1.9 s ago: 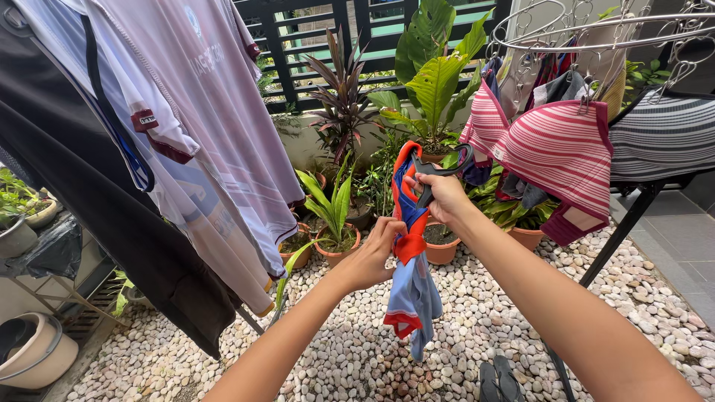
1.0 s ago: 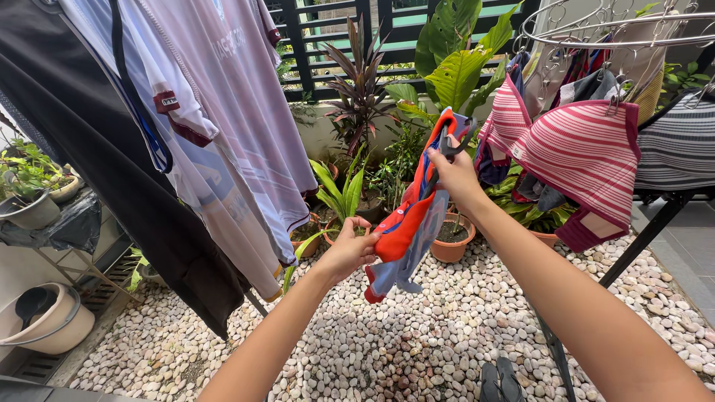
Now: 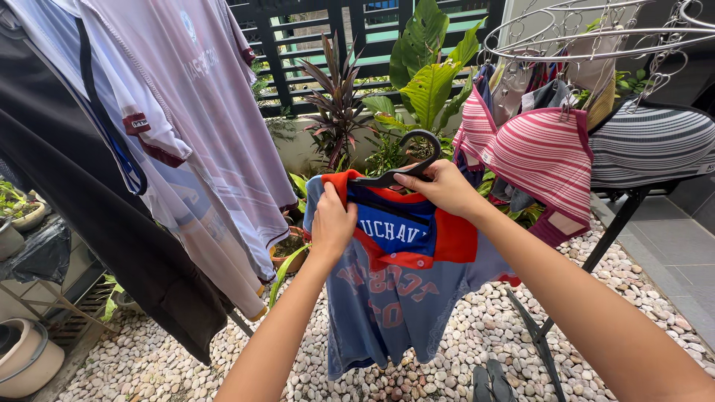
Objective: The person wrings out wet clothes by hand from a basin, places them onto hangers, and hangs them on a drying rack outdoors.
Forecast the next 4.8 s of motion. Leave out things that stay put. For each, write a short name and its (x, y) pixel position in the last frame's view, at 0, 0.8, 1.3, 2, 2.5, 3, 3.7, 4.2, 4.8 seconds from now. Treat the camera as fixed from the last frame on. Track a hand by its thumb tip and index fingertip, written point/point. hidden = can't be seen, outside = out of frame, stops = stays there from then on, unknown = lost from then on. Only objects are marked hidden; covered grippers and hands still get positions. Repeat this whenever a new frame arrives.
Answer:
blue jersey with orange collar: (397, 268) (435, 248) (453, 269) (409, 251) (327, 194) (246, 129) (256, 80) (237, 65) (237, 65)
black plastic hanger: (389, 184) (427, 171) (478, 165) (396, 120) (247, 36) outside outside outside hidden
left hand: (355, 197)/(334, 190) (389, 174)/(381, 171) (414, 206)/(404, 191) (342, 175)/(314, 166) (195, 160)/(191, 139) (186, 73)/(144, 28) (184, 91)/(173, 70) (285, 181)/(292, 173) (501, 345)/(496, 327)
right hand: (400, 178)/(393, 172) (423, 169)/(436, 160) (504, 199)/(494, 161) (475, 166)/(479, 132) (354, 52)/(373, 41) outside outside outside (591, 335)/(589, 314)

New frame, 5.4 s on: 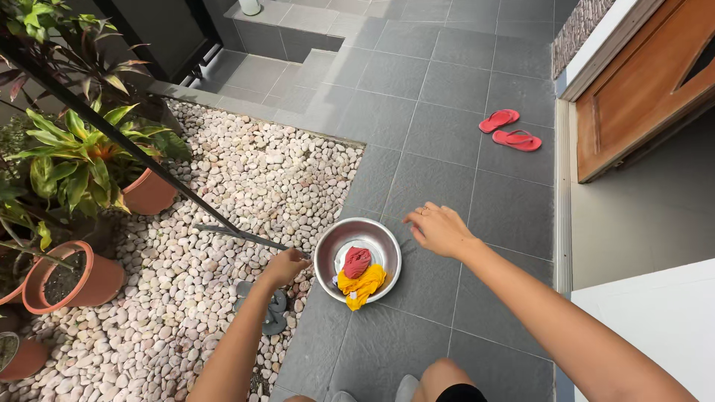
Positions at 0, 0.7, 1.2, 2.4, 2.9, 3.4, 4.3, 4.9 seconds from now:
yellow T-shirt: (361, 285) (361, 276) (358, 273) (286, 306) (239, 345) (227, 377) (246, 377) (249, 364)
left hand: (308, 264)/(300, 257) (346, 288)/(334, 270) (341, 253)/(350, 256) (229, 297)/(239, 293) (227, 333)/(216, 320) (197, 364)/(189, 365) (210, 390)/(199, 380) (229, 381)/(219, 370)
right hand: (414, 231)/(407, 224) (374, 263)/(371, 257) (357, 286)/(366, 262) (272, 310)/(271, 303) (220, 318)/(215, 322) (226, 354)/(210, 350) (234, 365)/(224, 380) (235, 373)/(234, 368)

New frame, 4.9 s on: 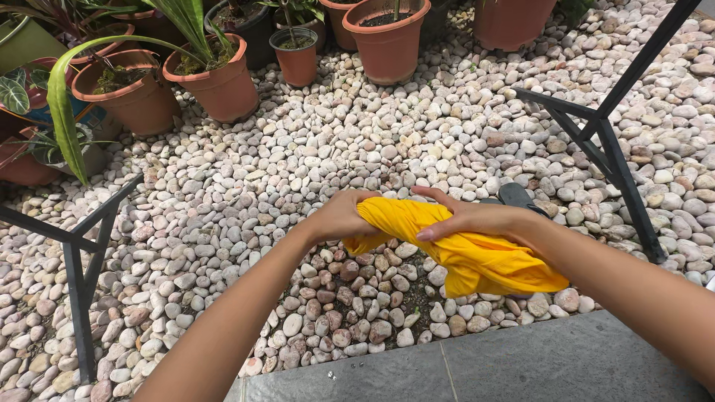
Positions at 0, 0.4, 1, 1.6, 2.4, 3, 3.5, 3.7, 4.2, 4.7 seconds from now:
yellow T-shirt: (452, 243) (436, 244) (462, 247) (418, 209) (396, 234) (438, 222) (486, 266) (465, 263) (439, 270) (459, 283)
left hand: (385, 231)/(390, 202) (387, 212)/(357, 176) (395, 208)/(401, 198) (416, 231)/(412, 242) (375, 207)/(364, 200) (417, 252)/(422, 193) (423, 257)/(438, 200) (415, 265)/(410, 231) (407, 276)/(400, 224) (400, 249)/(409, 222)
right hand: (423, 225)/(411, 225) (427, 205)/(408, 211) (450, 253)/(418, 249) (424, 205)/(407, 185) (391, 226)/(394, 232) (449, 186)/(431, 190) (446, 255)/(438, 279) (434, 262)/(421, 239) (439, 212)/(414, 225) (436, 230)/(406, 266)

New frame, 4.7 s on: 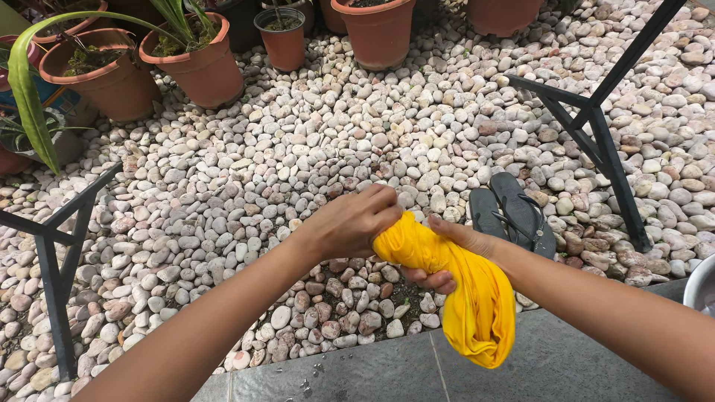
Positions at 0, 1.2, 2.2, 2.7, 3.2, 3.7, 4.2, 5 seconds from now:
yellow T-shirt: (452, 274) (402, 201) (434, 242) (404, 223) (421, 262) (425, 257) (406, 212) (375, 200)
left hand: (392, 240)/(401, 212) (398, 220)/(368, 175) (385, 216)/(389, 200) (384, 238)/(382, 234) (375, 236)/(393, 206) (412, 187)/(400, 160) (421, 213)/(421, 173) (378, 166)/(400, 176)
right hand: (428, 220)/(398, 257) (420, 210)/(401, 170) (415, 247)/(421, 242) (420, 237)/(411, 214) (394, 255)/(389, 246) (391, 232)/(382, 237) (422, 205)/(378, 234) (372, 213)/(375, 184)

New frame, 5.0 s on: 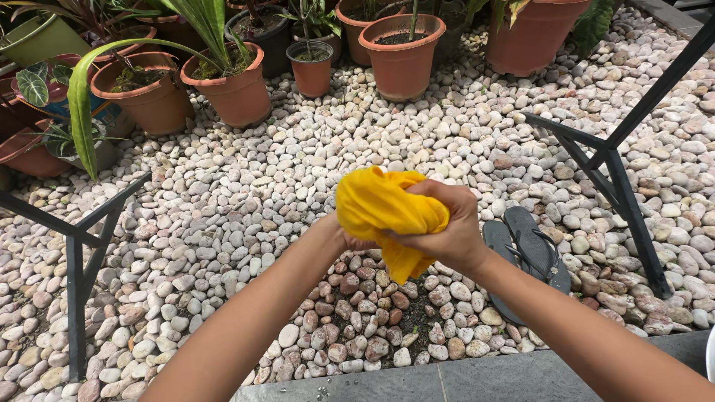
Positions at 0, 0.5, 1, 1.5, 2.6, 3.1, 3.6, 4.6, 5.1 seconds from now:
yellow T-shirt: (391, 218) (399, 260) (385, 256) (442, 289) (473, 268) (435, 234) (432, 228) (441, 204) (440, 218)
left hand: (394, 186)/(415, 196) (427, 213)/(408, 221) (384, 171)/(382, 185) (413, 171)/(407, 168) (407, 251)/(426, 232) (404, 256)/(400, 255) (426, 267)/(420, 262) (436, 231)/(418, 240) (426, 258)/(420, 255)
right hand: (389, 229)/(394, 202) (386, 322)/(382, 310) (413, 292)/(415, 284) (414, 243)/(401, 249) (439, 298)/(430, 275) (432, 240)/(406, 210) (421, 215)/(412, 208) (430, 187)/(416, 182) (436, 199)/(423, 193)

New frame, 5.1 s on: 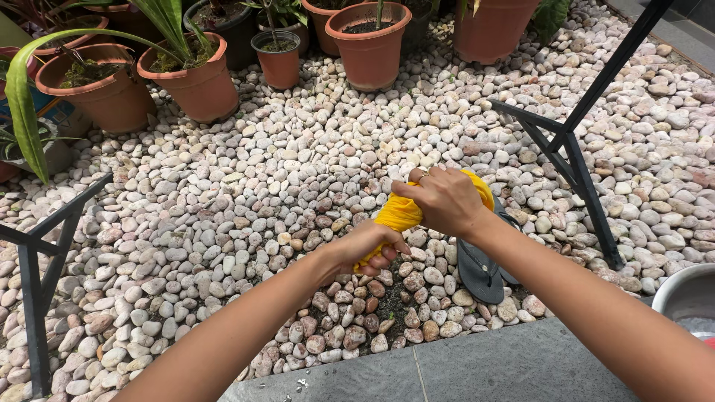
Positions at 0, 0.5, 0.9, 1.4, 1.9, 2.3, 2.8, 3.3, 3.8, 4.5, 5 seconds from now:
yellow T-shirt: (413, 210) (470, 222) outside hidden hidden hidden hidden hidden hidden hidden hidden
left hand: (401, 250)/(396, 248) (454, 212)/(440, 191) outside unknown
right hand: (409, 192)/(396, 186) (467, 233)/(469, 173) outside unknown

